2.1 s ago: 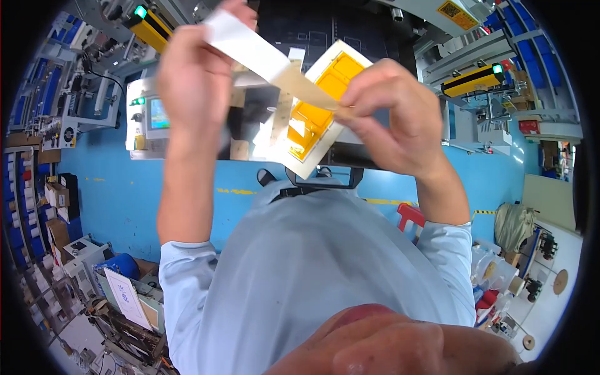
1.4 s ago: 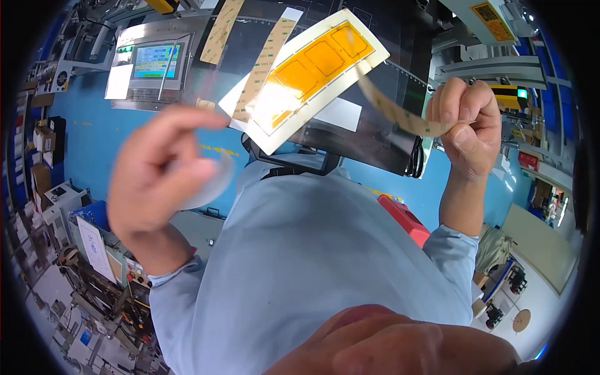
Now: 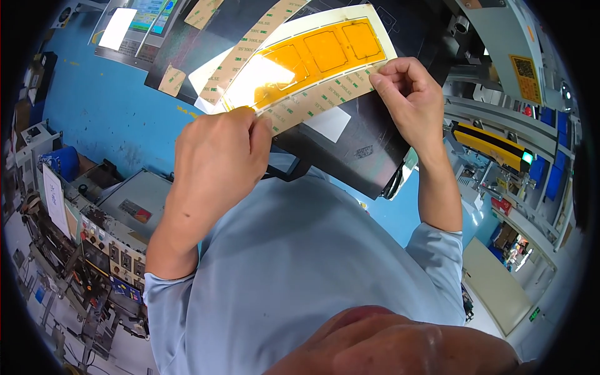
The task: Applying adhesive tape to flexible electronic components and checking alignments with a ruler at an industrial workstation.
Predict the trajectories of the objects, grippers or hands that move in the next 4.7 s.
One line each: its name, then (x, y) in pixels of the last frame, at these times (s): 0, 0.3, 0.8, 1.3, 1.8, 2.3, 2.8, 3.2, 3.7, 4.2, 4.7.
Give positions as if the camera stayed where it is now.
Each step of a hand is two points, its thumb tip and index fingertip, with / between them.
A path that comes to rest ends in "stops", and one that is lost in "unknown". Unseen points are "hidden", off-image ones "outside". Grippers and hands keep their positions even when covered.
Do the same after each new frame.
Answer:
tan adhesive tape strip with green print: (319, 98) (318, 98) (320, 99) (316, 99) (308, 106) stops
tan adhesive tape strip with green print: (245, 48) (245, 48) (245, 48) (245, 48) (242, 50) (284, 6) outside outside (233, 30) outside outside
left hand: (264, 120)/(250, 133) (263, 121)/(249, 135) (260, 122)/(246, 139) (229, 116)/(209, 128) (218, 97)/(193, 87) (287, 30)/(257, 17) (292, 10)/outside (289, 10)/outside (284, 8)/outside outside outside
right hand: (375, 78)/(382, 73) (375, 77)/(382, 74) (375, 77)/(386, 77) (378, 67)/(398, 71) (292, 11)/outside (305, 4)/outside (321, 0)/outside outside (305, 2)/outside outside outside

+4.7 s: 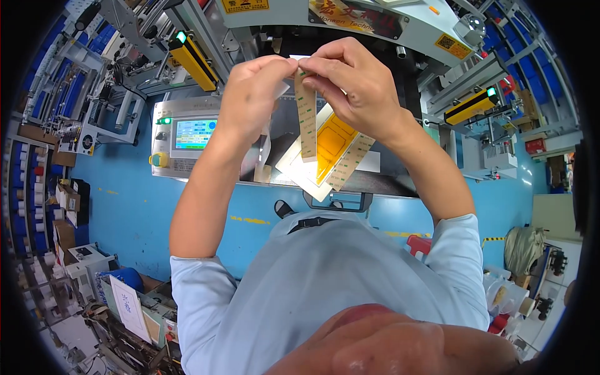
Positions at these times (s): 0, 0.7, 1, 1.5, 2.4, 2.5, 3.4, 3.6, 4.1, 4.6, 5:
tan adhesive tape strip with green print: (307, 114) (306, 103) (316, 103) (305, 85) (306, 98) (304, 102) (317, 111) (309, 114) (312, 121) stops
white release liner strip: (265, 148) (302, 138) (304, 143) (296, 132) (178, 184) (199, 178) hidden hidden hidden hidden hidden
white release liner strip: (299, 59) (305, 55) (297, 58) (278, 54) (164, 148) (178, 146) (250, 141) (257, 149) hidden hidden hidden
left hand: (289, 62)/(300, 76) (296, 61)/(299, 77) (293, 60)/(300, 70) (254, 52)/(260, 63) (157, 138)/(151, 148) (193, 137)/(188, 128) (272, 138)/(264, 142) (278, 147)/(268, 154) (286, 147)/(276, 158) stops
right hand: (313, 81)/(307, 65) (321, 70)/(320, 63) (309, 80)/(311, 62) (316, 86)/(325, 79) (358, 79)/(363, 67) (357, 79)/(362, 67) (365, 80)/(365, 72) (346, 76)/(347, 73) (338, 85)/(345, 86) stops

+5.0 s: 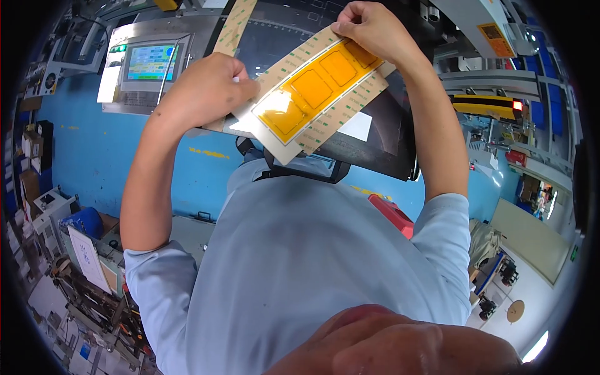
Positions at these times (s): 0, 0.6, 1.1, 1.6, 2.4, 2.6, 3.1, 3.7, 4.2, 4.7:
right hand: (339, 24)/(350, 29) (341, 25)/(351, 29) (341, 24)/(352, 30) (336, 26)/(346, 31) (334, 25)/(347, 31) (334, 26)/(347, 31) (340, 24)/(353, 19) (278, 73)/(302, 46) (324, 48)/(341, 48) (321, 50)/(338, 49)

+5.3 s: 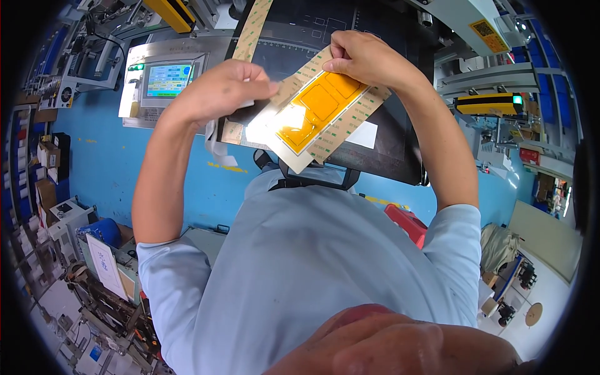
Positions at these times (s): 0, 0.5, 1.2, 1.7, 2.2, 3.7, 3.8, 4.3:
white release liner strip: (217, 150) (205, 138) (211, 140) (216, 142) (250, 151) (416, 135) (417, 137) (466, 185)
white release liner strip: (246, 103) hidden hidden hidden (232, 107) (421, 141) (422, 143) (470, 192)
left hand: (277, 87)/(262, 101) (268, 106)/(246, 109) (272, 134)/(251, 133) (311, 139)/(288, 135) (271, 99)/(252, 113) (242, 72)/(253, 45) (242, 76)/(253, 48) (234, 97)/(248, 75)
right hand: (325, 66)/(343, 63) (327, 63)/(344, 62) (359, 75)/(373, 72) (363, 105)/(386, 98) (384, 73)/(400, 72) (388, 150)/(379, 148) (391, 151)/(384, 147) (445, 186)/(446, 178)

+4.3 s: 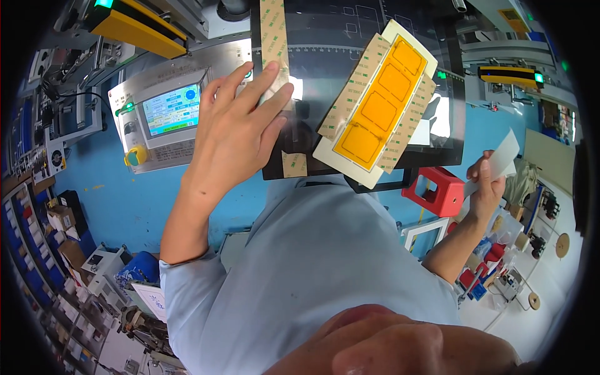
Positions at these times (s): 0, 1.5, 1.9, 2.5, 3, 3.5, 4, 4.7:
cream board with yellow flexible circuit: (382, 104) (382, 104) (382, 104) (368, 101) (375, 115) (454, 210) (464, 221) (469, 226)
tan adhesive tape strip with green print: (409, 123) (409, 123) (409, 123) (409, 123) (401, 136) (451, 233) (461, 237) (463, 241)
tan adhesive tape strip with green print: (355, 85) (355, 85) (355, 85) (355, 85) (348, 88) (458, 172) (473, 185) (478, 192)
left hand: (276, 120)/(287, 92) (270, 172)/(248, 150) (289, 167)/(270, 149) (333, 162)/(325, 168) (349, 156)/(339, 123) (436, 193)/(431, 167) (453, 203)/(445, 176) (458, 210)/(454, 182)
right hand: (484, 161)/(483, 151) (464, 99)/(461, 93) (496, 115)/(493, 100) (417, 54)/(412, 36) (420, 67)/(416, 48) (456, 190)/(462, 188) (472, 194)/(479, 189) (477, 197)/(482, 192)

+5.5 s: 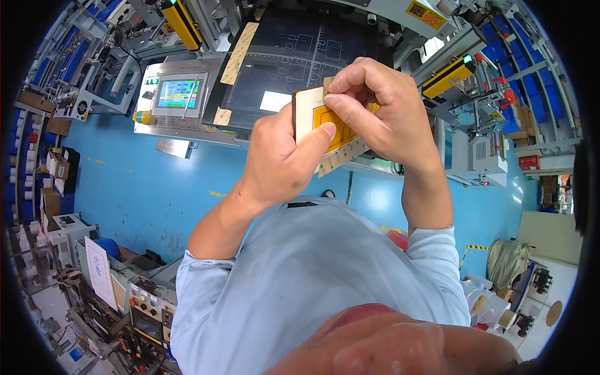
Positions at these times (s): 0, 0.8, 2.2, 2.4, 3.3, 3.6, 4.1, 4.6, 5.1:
cream board with yellow flexible circuit: (336, 127) (343, 129) (353, 124) (354, 124) (353, 122) (353, 121) (355, 122) stops
tan adhesive tape strip with green print: (341, 157) (346, 159) (358, 149) (359, 149) (358, 146) (359, 145) stops
tan adhesive tape strip with green print: (329, 84) (335, 87) (353, 82) stops
right hand: (334, 97)/(340, 93) (338, 103)/(345, 97) (354, 96)/(360, 90) (355, 99)/(362, 92) (356, 102)/(362, 93) (353, 100)/(360, 93) (356, 97)/(361, 92) (356, 98)/(363, 93) (355, 103)/(363, 96)

